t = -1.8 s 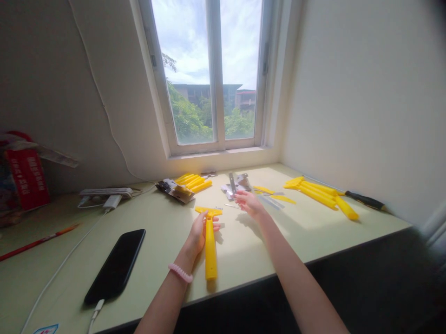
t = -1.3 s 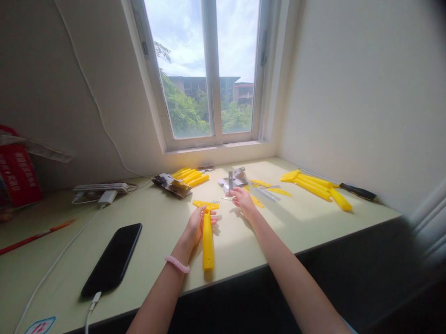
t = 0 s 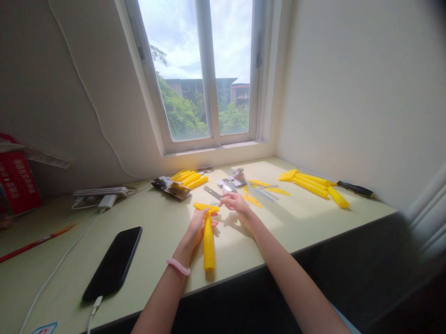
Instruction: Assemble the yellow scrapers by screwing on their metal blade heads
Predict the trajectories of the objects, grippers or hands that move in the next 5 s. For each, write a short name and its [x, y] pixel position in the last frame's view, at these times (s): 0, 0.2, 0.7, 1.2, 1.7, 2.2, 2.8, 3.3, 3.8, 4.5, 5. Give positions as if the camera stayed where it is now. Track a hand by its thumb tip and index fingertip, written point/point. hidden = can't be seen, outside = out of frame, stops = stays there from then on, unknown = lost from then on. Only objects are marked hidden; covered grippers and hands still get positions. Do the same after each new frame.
yellow scraper handle: [208, 237] [207, 236] [203, 235] [202, 235] [204, 236] [207, 238] [203, 238] [202, 240] [200, 243] stops
metal scraper blade: [213, 193] [210, 198] [208, 202] [208, 204] [210, 203] [209, 199] [207, 199] [207, 201] [203, 204] stops
left hand: [210, 207]/[211, 206] [210, 204]/[206, 199] [208, 203]/[205, 206] [207, 204]/[203, 205] [210, 204]/[207, 206] [214, 207]/[209, 200] [211, 204]/[207, 203] [208, 203]/[206, 205] [198, 204]/[199, 207] [196, 204]/[196, 205] [199, 205]/[199, 208]
right hand: [221, 201]/[221, 200] [220, 204]/[220, 203] [219, 206]/[220, 207] [219, 206]/[221, 207] [221, 201]/[221, 204] [219, 199]/[219, 199] [216, 204]/[221, 205] [215, 208]/[221, 208] [215, 209]/[218, 212] [218, 207]/[219, 211] [216, 209]/[224, 212]

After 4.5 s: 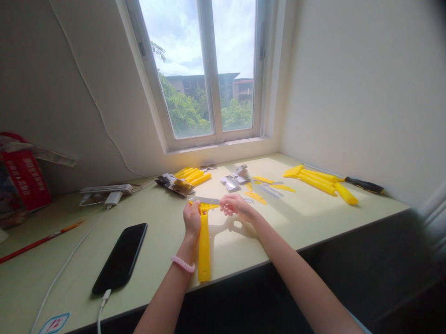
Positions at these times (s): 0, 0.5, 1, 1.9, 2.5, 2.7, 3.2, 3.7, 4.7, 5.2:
yellow scraper handle: [204, 239] [205, 241] [210, 242] [215, 239] [205, 242] stops
yellow blade clamp plate: [256, 198] [256, 198] [256, 198] [256, 198] [256, 198] [256, 198] [255, 193] [223, 188] [203, 201] [203, 203]
left hand: [199, 201]/[199, 202] [203, 202]/[202, 205] [198, 202]/[201, 208] [206, 198]/[210, 200] [205, 201]/[212, 207] [203, 200]/[209, 207] [205, 200]/[212, 207] [206, 199]/[212, 207] [208, 201]/[210, 208] [198, 196]/[208, 206]
right hand: [221, 204]/[223, 207] [220, 206]/[228, 208] [221, 206]/[229, 207] [223, 203]/[230, 204] [221, 205]/[227, 208] [232, 192]/[230, 195] [258, 195]/[257, 194] [227, 187]/[228, 182] [210, 204]/[211, 207] [209, 206]/[212, 210]

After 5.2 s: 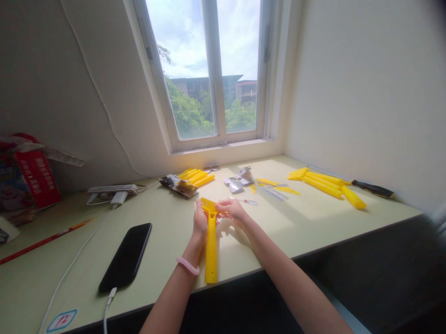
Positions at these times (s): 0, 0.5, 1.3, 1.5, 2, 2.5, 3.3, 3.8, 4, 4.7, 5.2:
yellow scraper handle: [211, 241] [212, 243] [212, 238] [211, 238] [210, 240] [210, 239] [208, 232] [208, 234] stops
metal scraper blade: hidden hidden [214, 200] [215, 201] [214, 200] [214, 200] [200, 199] [206, 199] stops
left hand: [202, 197]/[212, 208] [198, 203]/[203, 207] [217, 203]/[218, 207] [215, 204]/[216, 209] [214, 203]/[216, 210] [216, 204]/[216, 210] [202, 201]/[205, 206] [206, 203]/[209, 207] [209, 202]/[210, 207] [210, 204]/[212, 208] [210, 205]/[213, 209]
right hand: [214, 208]/[216, 211] [213, 209]/[212, 207] [217, 205]/[220, 198] [216, 206]/[218, 199] [217, 205]/[217, 203] [217, 204]/[218, 203] [225, 206]/[222, 207] [225, 202]/[222, 202] [218, 202]/[218, 202] [217, 204]/[216, 205] [217, 206]/[216, 206]

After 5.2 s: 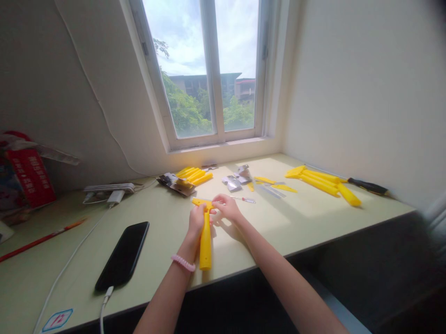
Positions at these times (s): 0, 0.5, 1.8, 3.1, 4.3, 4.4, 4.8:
metal scraper blade: [204, 199] [205, 199] [205, 198] [194, 199] [218, 202] [214, 201] [210, 199]
yellow blade clamp plate: [203, 203] [203, 203] [203, 202] [195, 202] [217, 207] [213, 205] [208, 204]
left hand: [207, 203]/[211, 207] [208, 202]/[211, 207] [208, 202]/[210, 207] [197, 201]/[200, 203] [219, 207]/[219, 210] [216, 205]/[216, 209] [212, 203]/[215, 208]

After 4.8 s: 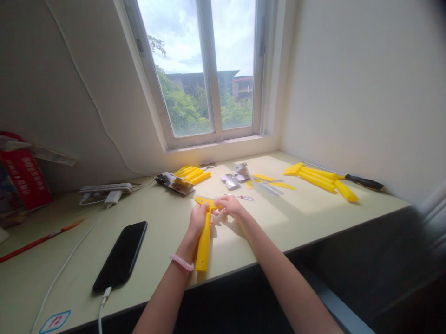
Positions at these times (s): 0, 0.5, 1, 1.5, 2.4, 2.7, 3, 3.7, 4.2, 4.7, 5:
yellow scraper handle: [204, 235] [205, 232] [209, 215] [208, 206] [195, 218] [197, 219] stops
metal scraper blade: [208, 198] [208, 197] [208, 197] [207, 193] [208, 189] [209, 188] [210, 189] stops
yellow blade clamp plate: [206, 202] [208, 202] [208, 201] [207, 198] [198, 189] [208, 192] [210, 193] stops
left hand: [210, 201]/[213, 207] [203, 201]/[197, 196] [213, 221]/[218, 202] [209, 219]/[217, 200] [201, 198]/[194, 187] [206, 202]/[203, 190] [208, 205]/[205, 191] [208, 205]/[207, 190] [209, 204]/[206, 192] stops
right hand: [216, 204]/[218, 207] [218, 203]/[218, 206] [219, 204]/[218, 206] [219, 195]/[217, 200] [213, 203]/[212, 207] [221, 193]/[220, 195] [219, 196]/[219, 198] [218, 194]/[219, 194] [218, 194]/[220, 194] [228, 191]/[225, 192] [243, 198]/[245, 197]

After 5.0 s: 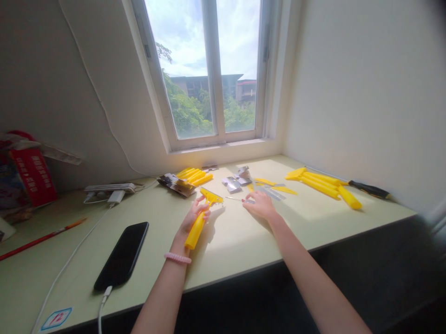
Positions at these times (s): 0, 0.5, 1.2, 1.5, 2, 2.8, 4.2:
small clear-handled screwdriver: [243, 200] [242, 190] [236, 195] [237, 197] stops
right hand: [244, 202]/[246, 200] [246, 190]/[245, 191] [238, 196]/[237, 197] [238, 195]/[240, 200] [242, 192]/[241, 195] stops

